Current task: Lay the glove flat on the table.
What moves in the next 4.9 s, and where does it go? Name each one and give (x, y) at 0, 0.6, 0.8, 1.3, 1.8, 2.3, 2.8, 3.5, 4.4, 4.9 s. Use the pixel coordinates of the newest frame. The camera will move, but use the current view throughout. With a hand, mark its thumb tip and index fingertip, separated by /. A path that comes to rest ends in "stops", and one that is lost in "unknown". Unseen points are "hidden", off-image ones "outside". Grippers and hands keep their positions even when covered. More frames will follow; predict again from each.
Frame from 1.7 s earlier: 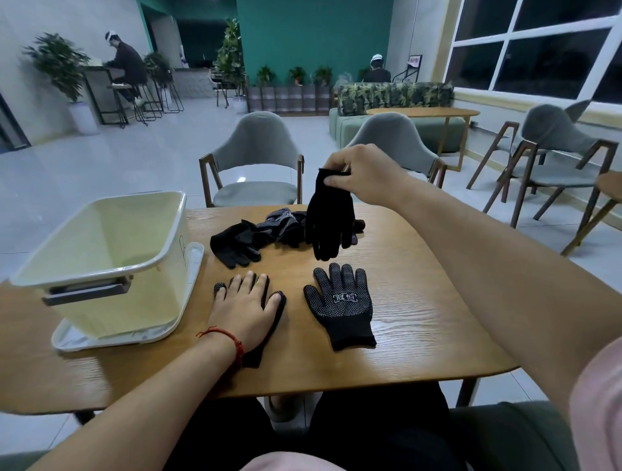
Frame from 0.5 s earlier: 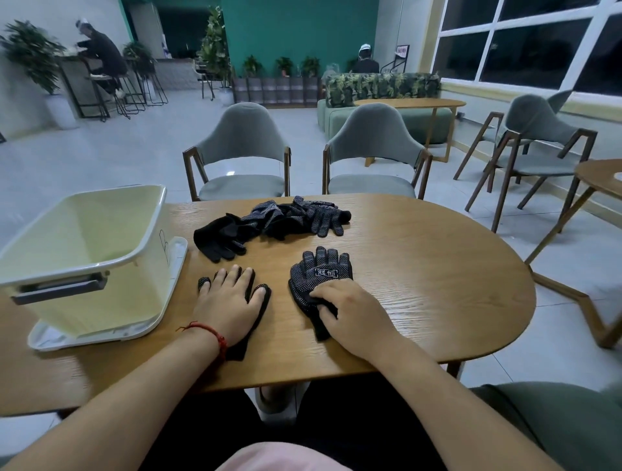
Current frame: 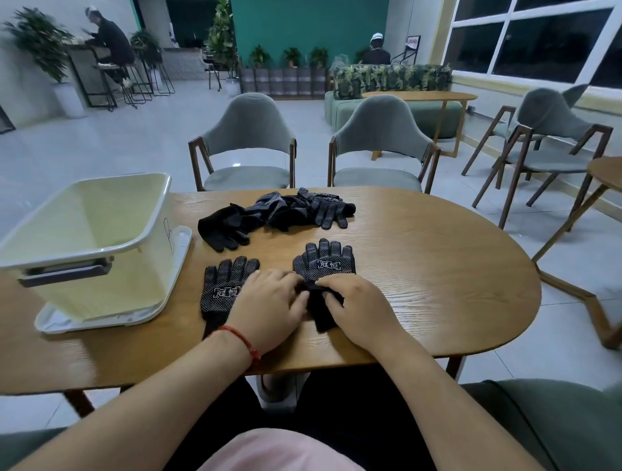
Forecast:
black dotted work glove: (326, 267) (327, 270) (327, 268) (327, 272) (327, 275) (325, 282) (324, 285) (318, 294) (311, 269) (311, 269)
black dotted work glove: (223, 228) (223, 228) (223, 228) (223, 228) (223, 228) (223, 228) (223, 228) (223, 228) (231, 234) (235, 238)
left hand: (307, 294)/(301, 283) (317, 303)/(305, 265) (315, 302)/(303, 271) (314, 303)/(299, 274) (312, 302)/(298, 275) (307, 317)/(323, 301) (306, 318)/(321, 311) (295, 310)/(313, 309) (225, 229)/(226, 223) (232, 233)/(226, 221)
right hand: (328, 294)/(316, 283) (330, 290)/(319, 281) (331, 289)/(321, 281) (333, 293)/(325, 286) (318, 303)/(322, 298) (340, 279)/(328, 265) (341, 282)/(326, 264) (305, 268)/(314, 246) (293, 266)/(306, 243) (293, 266)/(306, 242)

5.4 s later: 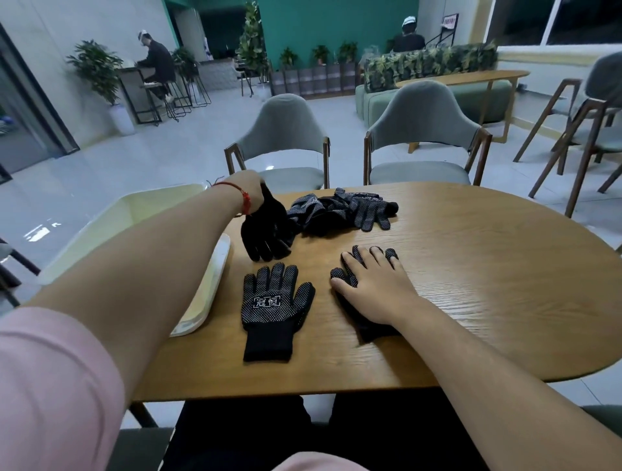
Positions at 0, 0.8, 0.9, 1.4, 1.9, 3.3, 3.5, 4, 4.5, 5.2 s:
black dotted work glove: (267, 227) (260, 206) (260, 203) (276, 204) (271, 234) (265, 297) (262, 298) (264, 300) (264, 313) (279, 298)
left hand: (248, 200)/(255, 199) (264, 164)/(255, 173) (265, 161)/(253, 173) (275, 175)/(270, 180) (249, 271)/(276, 250) (255, 336)/(271, 324) (253, 339)/(271, 326) (254, 341)/(272, 328) (243, 338)/(273, 330) (288, 300)/(280, 290)
right hand: (334, 275)/(346, 248) (332, 274)/(344, 248) (334, 273)/(345, 249) (294, 193)/(251, 226) (287, 194)/(253, 221) (277, 231)/(281, 236) (291, 269)/(284, 241) (299, 255)/(281, 227) (246, 292)/(245, 271) (278, 262)/(274, 247)

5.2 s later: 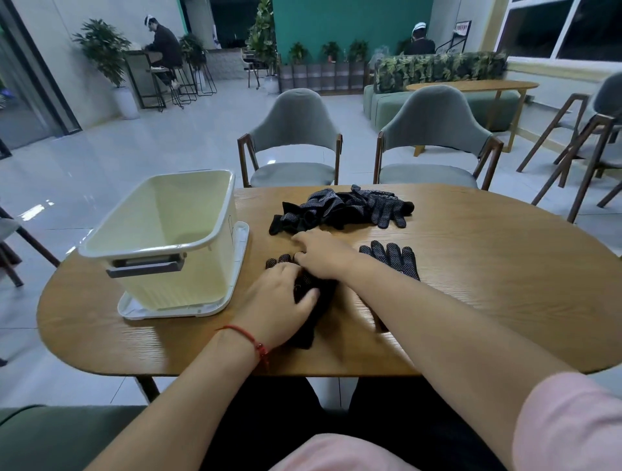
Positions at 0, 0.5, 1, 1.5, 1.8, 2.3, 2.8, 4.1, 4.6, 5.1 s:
black dotted work glove: (303, 286) (295, 277) (295, 277) (295, 277) (295, 277) (295, 277) (295, 277) hidden hidden hidden
black dotted work glove: hidden (335, 215) (336, 212) (354, 198) (340, 200) (320, 212) (288, 221) (291, 267) stops
left hand: (314, 288)/(304, 279) (308, 289)/(298, 262) (306, 289)/(298, 266) (306, 289)/(299, 266) (306, 288)/(298, 264) (295, 282)/(302, 277) (299, 285)/(304, 274) (272, 284)/(280, 266) (277, 272)/(282, 268) (272, 271)/(279, 279)
right hand: (299, 253)/(294, 238) (350, 227)/(340, 210) (353, 226)/(336, 214) (347, 167)/(353, 148) (344, 169)/(342, 160) (322, 172)/(322, 170) (285, 204)/(280, 200) (317, 271)/(307, 255) (320, 281)/(306, 257) (321, 280)/(306, 263)

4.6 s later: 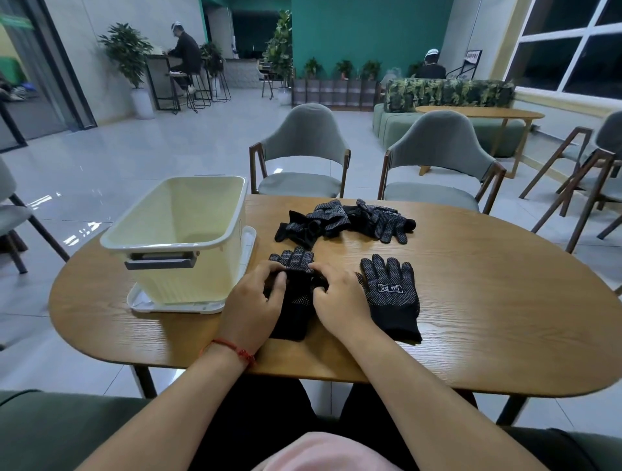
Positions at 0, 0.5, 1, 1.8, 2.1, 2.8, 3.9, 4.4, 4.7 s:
black dotted work glove: (294, 273) (296, 274) (293, 279) (290, 283) (289, 284) (288, 288) (302, 291) (292, 295) (292, 295)
left hand: (282, 276)/(287, 273) (277, 274)/(284, 283) (274, 295)/(276, 272) (263, 311)/(276, 284) (263, 308)/(273, 287) (260, 289)/(265, 283) (318, 275)/(308, 255) (311, 278)/(302, 257) (310, 279)/(302, 257)
right hand: (321, 288)/(310, 264) (323, 287)/(309, 270) (297, 300)/(291, 292) (297, 303)/(290, 299) (295, 307)/(291, 303) (288, 314)/(288, 315) (338, 291)/(329, 268) (331, 248)/(324, 231) (346, 242)/(344, 228)

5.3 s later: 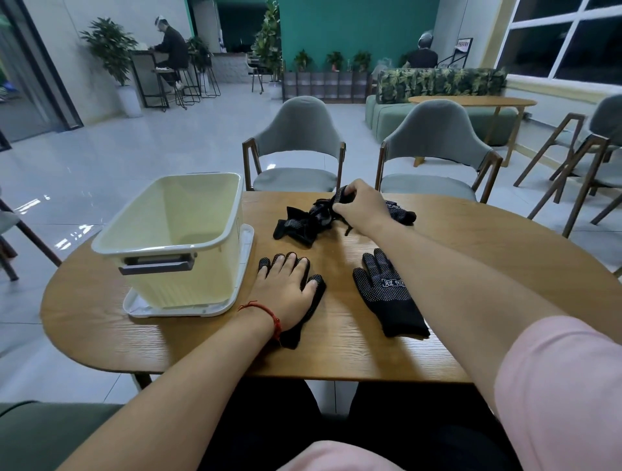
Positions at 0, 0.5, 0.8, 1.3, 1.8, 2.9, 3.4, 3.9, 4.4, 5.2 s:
black dotted work glove: (338, 208) (334, 213) (357, 200) (392, 203) (389, 203) (394, 276) (399, 274) stops
left hand: (312, 276)/(303, 254) (313, 277)/(303, 255) (315, 276)/(305, 256) (378, 270)/(384, 249) (387, 300)/(380, 288) (384, 301)/(380, 289) (380, 303)/(374, 279) (376, 301)/(382, 272) (376, 301)/(391, 273) (371, 298)/(372, 286)
right hand: (338, 205)/(345, 195) (348, 198)/(340, 168) (365, 171)/(363, 168) (394, 167)/(392, 171) (400, 164)/(401, 174) (406, 292)/(390, 279) (408, 297)/(386, 284) (404, 298)/(386, 285) (404, 305)/(389, 296) (405, 304)/(391, 293)

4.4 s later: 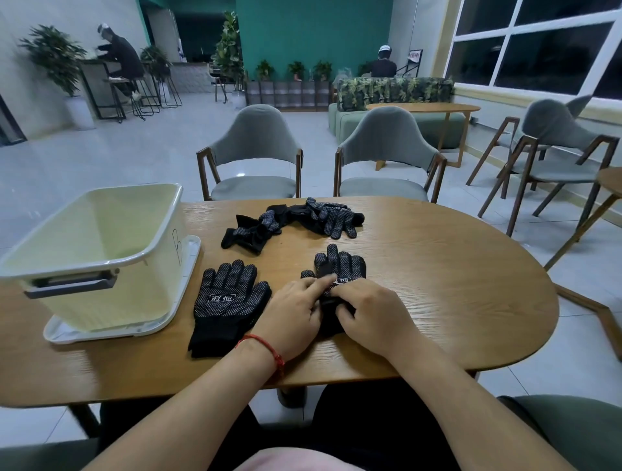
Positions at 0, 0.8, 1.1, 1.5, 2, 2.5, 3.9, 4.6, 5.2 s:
black dotted work glove: (337, 275) (337, 278) (337, 279) (342, 286) (342, 287) (342, 288) (336, 288) (339, 284) (338, 283)
left hand: (319, 303)/(333, 274) (313, 301)/(316, 288) (312, 301)/(316, 291) (325, 294)/(325, 303) (328, 306)/(330, 293) (327, 307)/(332, 298) (315, 310)/(319, 299) (318, 305)/(324, 298) (329, 309)/(328, 296)
right hand: (344, 305)/(331, 296) (345, 303)/(333, 294) (342, 313)/(332, 301) (336, 254)/(322, 248) (341, 249)/(333, 241) (350, 262)/(335, 266) (343, 321)/(338, 309) (336, 313)/(325, 298) (356, 306)/(332, 301)

